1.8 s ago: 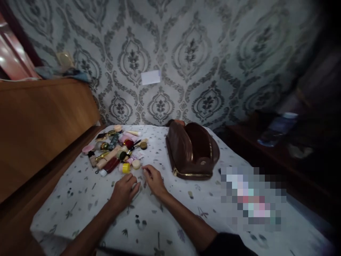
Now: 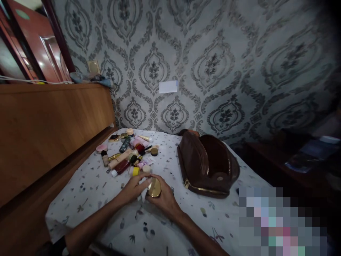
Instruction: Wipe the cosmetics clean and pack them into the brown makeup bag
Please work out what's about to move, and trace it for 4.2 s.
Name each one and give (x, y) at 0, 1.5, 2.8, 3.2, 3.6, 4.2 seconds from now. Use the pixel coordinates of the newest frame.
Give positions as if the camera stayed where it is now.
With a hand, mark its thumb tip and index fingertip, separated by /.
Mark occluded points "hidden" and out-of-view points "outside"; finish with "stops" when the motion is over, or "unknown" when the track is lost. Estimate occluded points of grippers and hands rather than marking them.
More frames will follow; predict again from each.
frosted jar with gold lid: (155, 188) (159, 181) (160, 185) (156, 182) (155, 183) (154, 180)
white wipe: (145, 182) (145, 162) (162, 177) (152, 172) (146, 180) (156, 191)
left hand: (152, 180)/(155, 179) (148, 168)/(151, 164) (161, 181)/(166, 175) (155, 172)/(155, 173) (147, 181)/(149, 180) (152, 195)/(157, 192)
right hand: (148, 194)/(149, 174) (153, 185)/(156, 174) (153, 192)/(161, 167) (151, 194)/(160, 167) (152, 196)/(155, 177) (154, 191)/(156, 176)

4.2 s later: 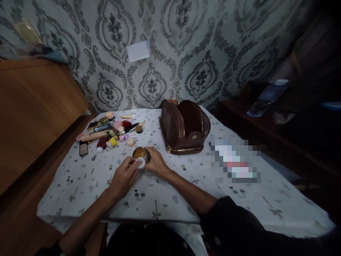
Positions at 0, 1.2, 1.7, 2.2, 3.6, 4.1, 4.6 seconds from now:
white wipe: (141, 163) (134, 158) (135, 160) (132, 160) (132, 160) (132, 163) (134, 163)
left hand: (137, 168)/(142, 163) (132, 159)/(133, 149) (132, 158)/(136, 154) (130, 157)/(135, 151) (127, 161)/(136, 158) (126, 164)/(135, 161) (128, 169)/(139, 165)
right hand: (141, 163)/(141, 151) (139, 166)/(139, 151) (141, 160)/(139, 151) (139, 159)/(137, 146) (141, 156)/(139, 148) stops

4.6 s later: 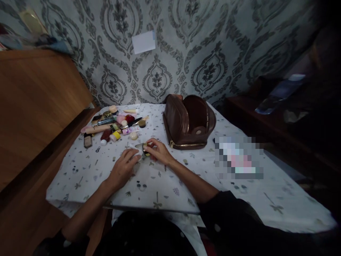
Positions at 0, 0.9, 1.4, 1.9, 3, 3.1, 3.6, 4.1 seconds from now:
frosted jar with gold lid: (142, 151) (143, 151) (144, 153) (141, 151) (143, 149) (142, 146) (150, 144) (143, 150)
white wipe: (137, 156) (137, 152) (141, 152) (137, 153) (142, 156) (144, 157) (137, 148) (134, 147)
left hand: (131, 160)/(142, 157) (131, 157)/(140, 154) (136, 159)/(147, 155) (132, 158)/(141, 155) (140, 166)/(146, 162) (141, 165)/(148, 162) (135, 157)/(143, 156) (130, 152)/(138, 150)
right hand: (143, 147)/(145, 145) (144, 145)/(146, 148) (143, 148)/(143, 148) (142, 150)/(141, 143) (143, 143)/(144, 148) (147, 140)/(145, 147) (151, 138)/(147, 144) (147, 141)/(144, 145)

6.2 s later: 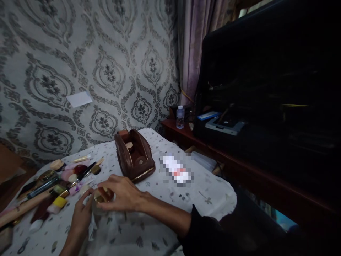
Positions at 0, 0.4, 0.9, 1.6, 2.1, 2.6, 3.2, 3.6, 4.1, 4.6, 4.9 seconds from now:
frosted jar with gold lid: (102, 198) (125, 132) hidden hidden (130, 149) hidden hidden hidden hidden hidden hidden
frosted jar with gold lid: (47, 175) (47, 175) (47, 175) (47, 175) (47, 175) (47, 175) (47, 175) (44, 172) (41, 168) (84, 217) (85, 220)
white wipe: (92, 206) (95, 215) (97, 215) (99, 211) (98, 213) (82, 203) (60, 187) (48, 178) (34, 169) (68, 228) (42, 243)
left hand: (96, 191)/(97, 192) (99, 194)/(99, 198) (102, 196)/(102, 199) (104, 196)/(103, 199) (103, 195)/(103, 198) (86, 198)/(90, 200) (34, 182)/(35, 183) (52, 169)/(43, 175) (47, 165)/(41, 166) (78, 225)/(76, 209) (47, 240)/(47, 233)
right hand: (96, 210)/(96, 187) (126, 133)/(129, 127) (128, 151)/(127, 148) (127, 149)/(129, 148) (120, 119)/(117, 125) (96, 200)/(95, 205) (67, 223)/(68, 227) (74, 225)/(69, 232) (74, 220)/(70, 222) (80, 235)/(82, 204) (82, 236)/(81, 211)

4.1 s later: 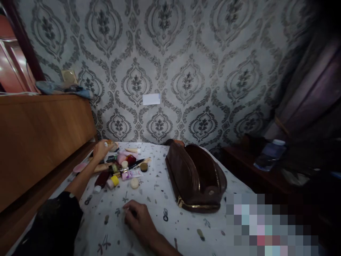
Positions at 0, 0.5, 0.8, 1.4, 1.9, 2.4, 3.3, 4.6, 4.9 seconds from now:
frosted jar with gold lid: (108, 145) (134, 215) (133, 218) (138, 220) (134, 217) (134, 218) (133, 225) (134, 215) (137, 222)
white wipe: (106, 144) (124, 218) (105, 216) (136, 221) (130, 209) (124, 224) (135, 212) (141, 228) (138, 221)
left hand: (113, 146)/(109, 144) (134, 223)/(131, 201) (108, 217)/(108, 209) (130, 227)/(140, 212) (130, 208)/(127, 209) (125, 223)/(119, 227) (132, 212)/(133, 211) (137, 233)/(138, 225) (139, 216)/(141, 209)
right hand: (126, 211)/(122, 210) (128, 232)/(134, 199) (130, 234)/(132, 206) (129, 233)/(133, 213) (128, 236)/(133, 207) (130, 236)/(131, 209) (129, 237)/(130, 214) (134, 227)/(135, 207) (130, 230)/(133, 211)

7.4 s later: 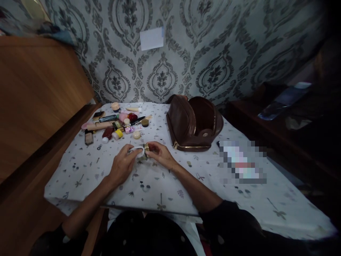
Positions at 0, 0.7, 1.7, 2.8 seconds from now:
frosted jar with gold lid: (143, 151) (149, 145) (148, 141) (203, 98)
left hand: (134, 154)/(142, 150) (140, 157)/(146, 159) (138, 150)/(137, 151) unknown
right hand: (145, 152)/(145, 145) (155, 140)/(150, 143) (155, 144)/(153, 136) (208, 101)/(210, 87)

